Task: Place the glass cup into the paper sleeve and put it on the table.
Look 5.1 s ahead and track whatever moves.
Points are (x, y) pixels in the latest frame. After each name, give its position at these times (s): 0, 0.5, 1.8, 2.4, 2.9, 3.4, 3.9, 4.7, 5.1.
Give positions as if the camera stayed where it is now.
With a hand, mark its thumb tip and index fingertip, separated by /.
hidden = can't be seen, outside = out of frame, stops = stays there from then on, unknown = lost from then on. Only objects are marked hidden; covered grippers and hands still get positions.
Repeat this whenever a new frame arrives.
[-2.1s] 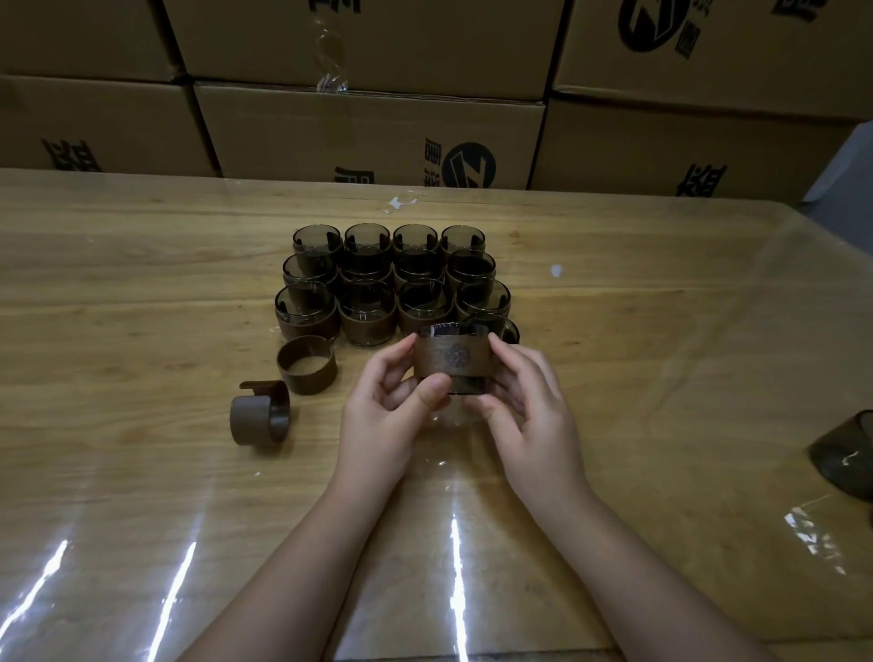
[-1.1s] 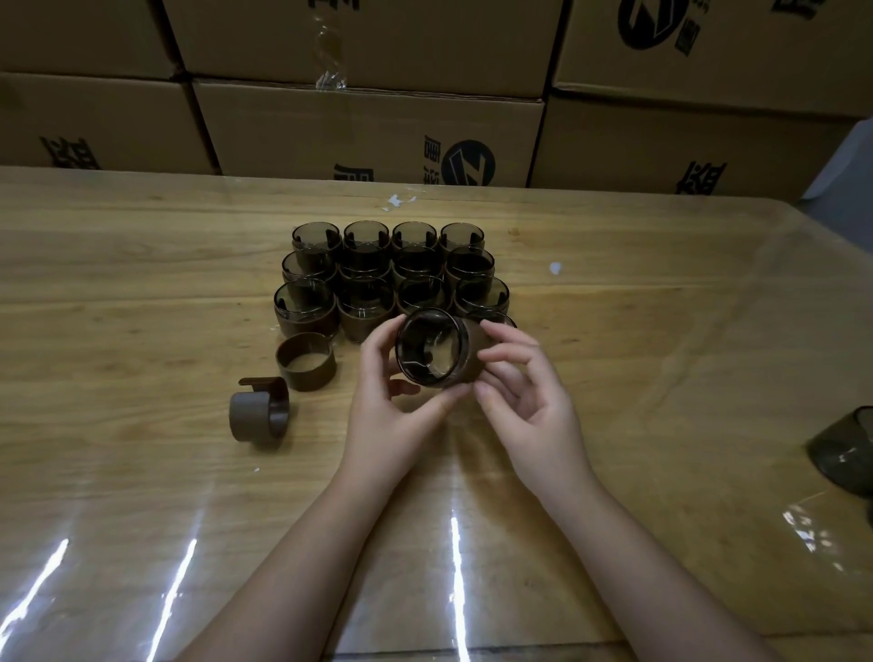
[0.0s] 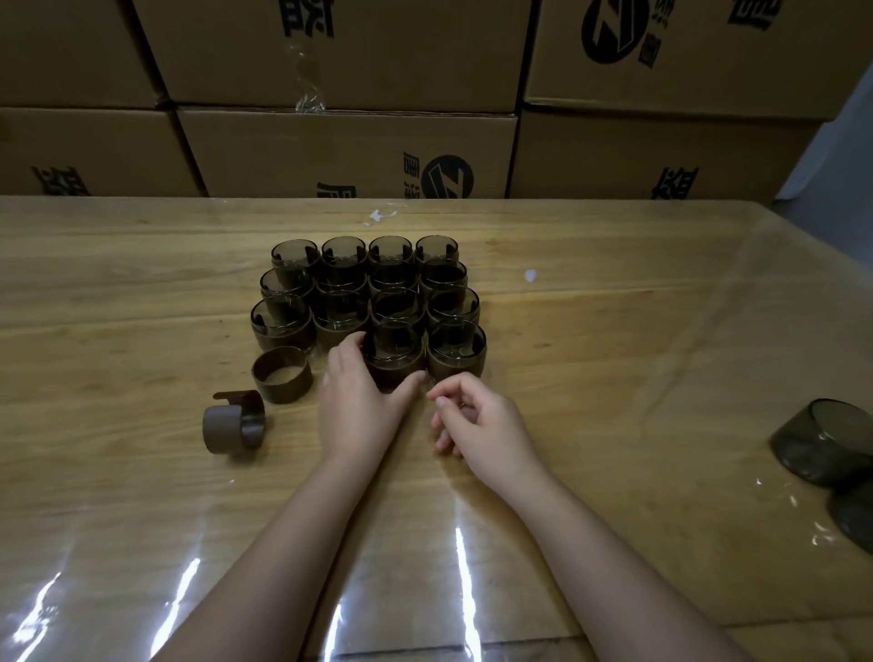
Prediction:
smoked glass cup with brown sleeve: (393, 355) (393, 355) (376, 363) stops
smoked glass cup: (823, 441) (823, 441) (840, 442) (636, 332) (436, 326) (385, 332) (377, 324) (415, 358) (373, 330)
left hand: (417, 372)/(356, 328) (398, 387)/(363, 337) (371, 363)/(377, 366) (373, 365)/(379, 370) (395, 357)/(406, 338) (360, 352)/(395, 335) (371, 345)/(371, 324) (396, 374)/(407, 340) (368, 362)/(362, 319)
right hand: (434, 398)/(421, 397) (434, 398)/(424, 400) (709, 386)/(759, 402) (593, 343)/(606, 346) (441, 382)/(427, 356) (440, 385)/(429, 339) (434, 388)/(432, 328) (463, 361)/(456, 314) (426, 388)/(431, 326)

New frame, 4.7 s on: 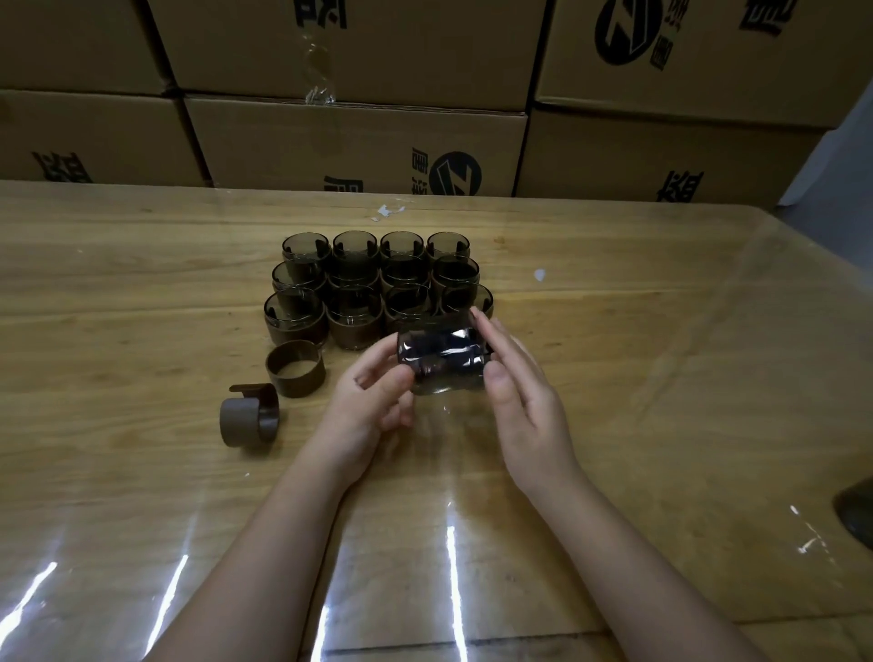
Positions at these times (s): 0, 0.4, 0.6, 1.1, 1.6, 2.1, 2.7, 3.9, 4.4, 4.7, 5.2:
smoked glass cup: (442, 354) (401, 325) (415, 335) (435, 358) (402, 323) (430, 338) (444, 376) (472, 348) (435, 393) (422, 396) (446, 392)
left hand: (422, 369)/(425, 336) (394, 357)/(380, 314) (409, 369)/(390, 323) (414, 381)/(415, 330) (388, 351)/(391, 319) (424, 378)/(397, 322) (432, 364)/(432, 314) (415, 354)/(437, 324) (451, 371)/(458, 347) (405, 347)/(427, 344) (437, 358)/(453, 350)
right hand: (486, 358)/(478, 310) (449, 384)/(452, 322) (449, 387)/(457, 319) (471, 369)/(472, 308) (461, 373)/(456, 318) (472, 373)/(467, 316) (433, 408)/(453, 324) (457, 376)/(494, 315) (458, 382)/(439, 364) (403, 425)/(413, 353) (444, 394)/(456, 345)

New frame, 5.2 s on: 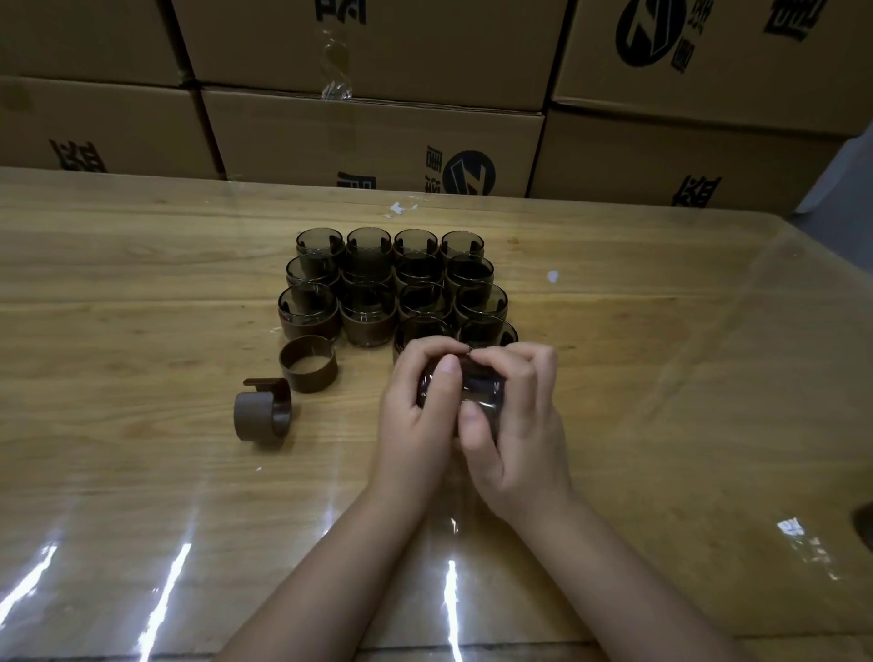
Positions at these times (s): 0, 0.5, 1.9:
left hand: (456, 357)/(472, 350) (475, 378)/(487, 362) (458, 365)/(470, 342)
right hand: (462, 394)/(475, 344) (489, 368)/(456, 362) (472, 378)/(460, 345)

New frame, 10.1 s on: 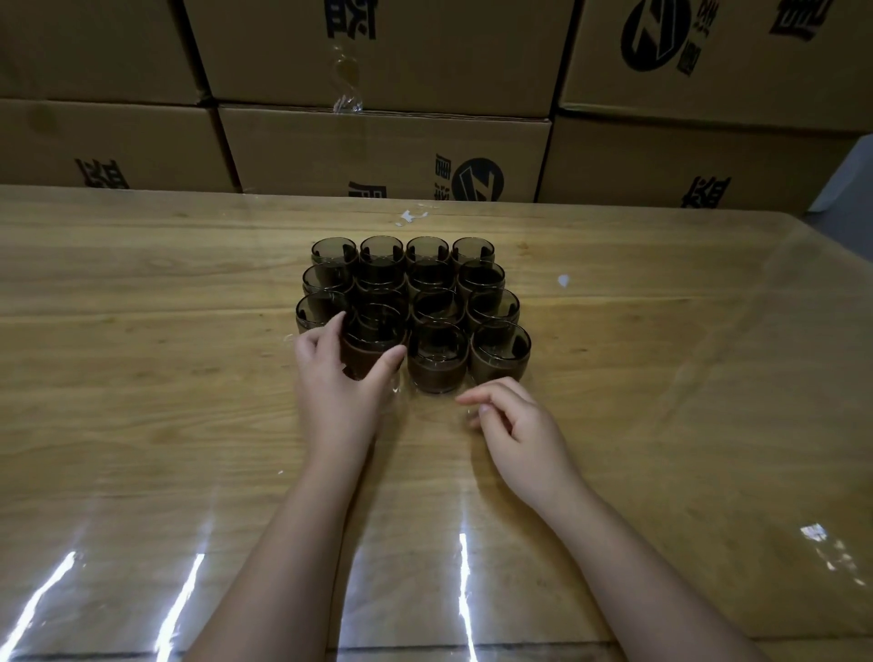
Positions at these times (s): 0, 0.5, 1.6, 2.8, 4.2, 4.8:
smoked glass cup: (372, 341) (376, 345) (374, 359) stops
smoked glass cup: hidden hidden outside outside (467, 376) (444, 348)
left hand: (400, 347)/(341, 310) (397, 358)/(345, 305) (396, 380)/(337, 322) (466, 413)/(455, 433) (450, 379)/(445, 335) (463, 378)/(415, 316)
right hand: (484, 405)/(453, 404) (475, 408)/(454, 389) (474, 406)/(454, 392) outside/(870, 518) (476, 383)/(488, 317) (483, 379)/(483, 323)

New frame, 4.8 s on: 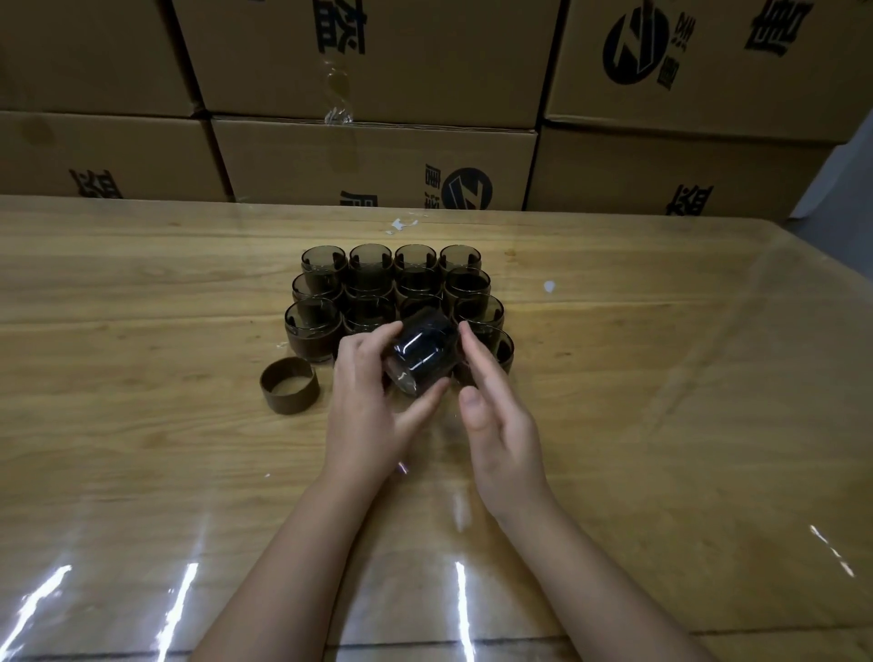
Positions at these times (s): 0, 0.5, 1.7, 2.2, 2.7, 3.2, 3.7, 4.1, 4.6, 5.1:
smoked glass cup: (421, 351) (419, 347) (466, 360) (444, 372) (475, 361) (440, 380) (428, 390) (444, 402) (411, 413) (402, 392)
left hand: (444, 381)/(398, 321) (436, 372)/(385, 316) (446, 360)/(437, 314) (433, 355)/(436, 315) (456, 371)/(456, 323) (432, 350)/(438, 330) (413, 345)/(425, 339) (467, 373)/(465, 356) (398, 363)/(415, 358) (362, 339)/(427, 325)
right hand: (461, 381)/(463, 328) (462, 374)/(456, 329) (452, 379)/(491, 327) (438, 396)/(462, 341) (489, 367)/(499, 339) (427, 398)/(459, 344) (435, 394)/(430, 356) (472, 368)/(423, 382) (422, 413)/(426, 392) (387, 423)/(424, 358)

